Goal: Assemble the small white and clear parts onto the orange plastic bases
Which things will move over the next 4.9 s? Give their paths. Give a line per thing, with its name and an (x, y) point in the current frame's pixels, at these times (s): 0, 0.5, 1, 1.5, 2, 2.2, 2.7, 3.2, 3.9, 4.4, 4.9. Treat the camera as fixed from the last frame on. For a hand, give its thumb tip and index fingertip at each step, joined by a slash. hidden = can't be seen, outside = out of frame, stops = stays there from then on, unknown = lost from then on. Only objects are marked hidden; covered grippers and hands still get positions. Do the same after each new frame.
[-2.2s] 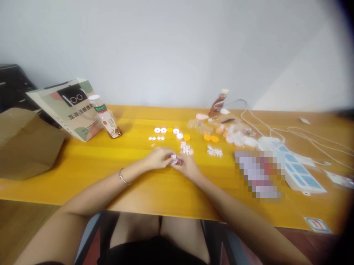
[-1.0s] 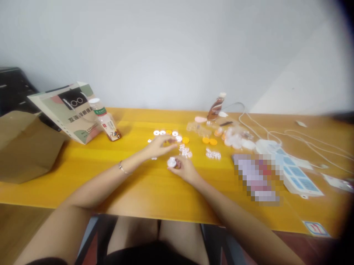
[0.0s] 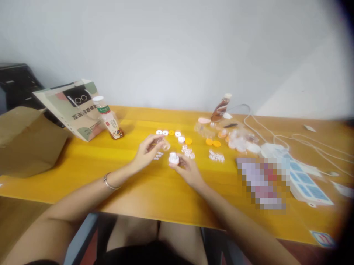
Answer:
white mechanism on orange base: (174, 158) (174, 160) (175, 160) (174, 162) (173, 164) (171, 163) (172, 164) (170, 166) (170, 167) (170, 164) (170, 162)
clear plastic dome: (164, 145) (170, 156) (173, 156) (173, 159) (171, 161) (170, 159) (170, 159) (169, 158) stops
left hand: (162, 144)/(166, 136) (169, 159)/(174, 150) (169, 160)/(172, 150) (170, 162)/(172, 157) (168, 162)/(172, 158) (167, 160)/(175, 153) (171, 159)/(172, 156) (168, 161)/(175, 151) (165, 156)/(168, 142) (166, 157)/(169, 146) (172, 167)/(174, 155)
right hand: (170, 165)/(171, 157) (171, 166)/(168, 157) (171, 166)/(177, 153) (174, 166)/(175, 158) (171, 168)/(174, 161) (171, 167)/(173, 162) (169, 168)/(174, 161) (173, 166)/(173, 162) (173, 165)/(172, 162) (172, 165)/(172, 162) (172, 165)/(177, 160)

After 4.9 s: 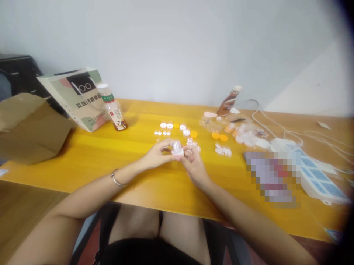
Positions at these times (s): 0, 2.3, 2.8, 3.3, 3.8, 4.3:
small white gear: (155, 133) (155, 133) (155, 133) (156, 133) (174, 156) (174, 158)
left hand: (179, 158)/(181, 146) (181, 190)/(188, 187) (177, 178)/(183, 177) (156, 133)/(158, 132) (175, 156)/(176, 155) (170, 142)/(171, 140)
right hand: (180, 155)/(185, 150) (218, 130)/(218, 125) (185, 160)/(178, 158) stops

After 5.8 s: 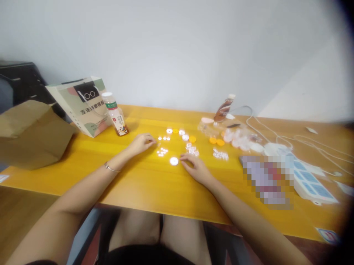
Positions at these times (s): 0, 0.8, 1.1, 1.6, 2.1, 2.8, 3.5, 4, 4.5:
left hand: (156, 143)/(157, 144) (162, 148)/(161, 148) (173, 160)/(173, 160) (173, 161)/(174, 161) (171, 164)/(175, 162) (169, 164)/(175, 163) (170, 165)/(173, 165) (175, 160)/(174, 160) (172, 155)/(173, 154)
right hand: (183, 162)/(180, 162) (175, 165)/(174, 157) (175, 164)/(174, 157) (175, 164)/(174, 158) (174, 165)/(174, 160) (174, 165)/(173, 162) (175, 165)/(173, 164) (175, 164)/(173, 163) (175, 157)/(174, 153)

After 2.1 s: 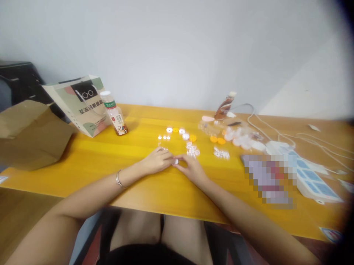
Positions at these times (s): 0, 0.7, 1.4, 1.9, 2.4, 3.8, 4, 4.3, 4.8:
white round disc: (175, 161) (174, 161) (175, 160) (176, 159) (176, 154) stops
left hand: (171, 163)/(175, 162) (169, 164)/(175, 162) (170, 165)/(174, 164) (175, 159)/(175, 159) (173, 154)/(174, 153) (163, 148)/(165, 148) (169, 152)/(170, 151) (173, 153)/(175, 150) (174, 153)/(175, 151)
right hand: (175, 165)/(174, 159) (175, 164)/(174, 161) (176, 164)/(173, 163) (176, 164)/(174, 163) (175, 156)/(174, 153) (178, 154)/(178, 149) stops

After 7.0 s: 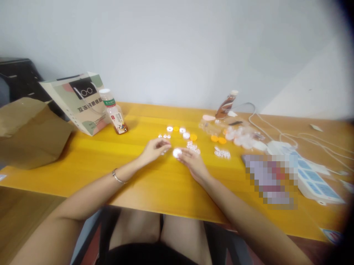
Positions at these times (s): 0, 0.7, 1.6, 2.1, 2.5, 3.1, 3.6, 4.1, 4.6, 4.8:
left hand: (169, 147)/(168, 146) (162, 148)/(164, 148) (160, 151)/(159, 151) (155, 147)/(159, 148) (168, 151)/(170, 151) (173, 153)/(174, 152) (172, 152)/(176, 153) (173, 153)/(174, 152) (174, 152)/(173, 152) (172, 148)/(173, 149)

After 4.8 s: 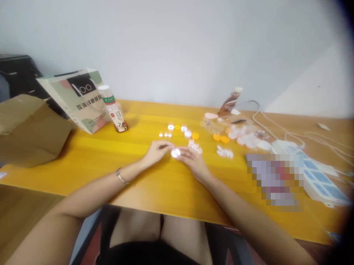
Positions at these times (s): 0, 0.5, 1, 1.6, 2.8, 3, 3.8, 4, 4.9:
orange plastic base: (217, 138) (217, 138) (219, 137) (200, 128) (174, 145) (177, 148) (179, 151) (178, 153) (176, 153)
left hand: (174, 147)/(175, 148) (191, 134)/(194, 134) (206, 139)/(215, 141) (196, 131)/(200, 126) (171, 149)/(176, 139) (173, 152)/(180, 144) (172, 154)/(183, 148) (170, 155)/(183, 150) (173, 157)/(179, 152)

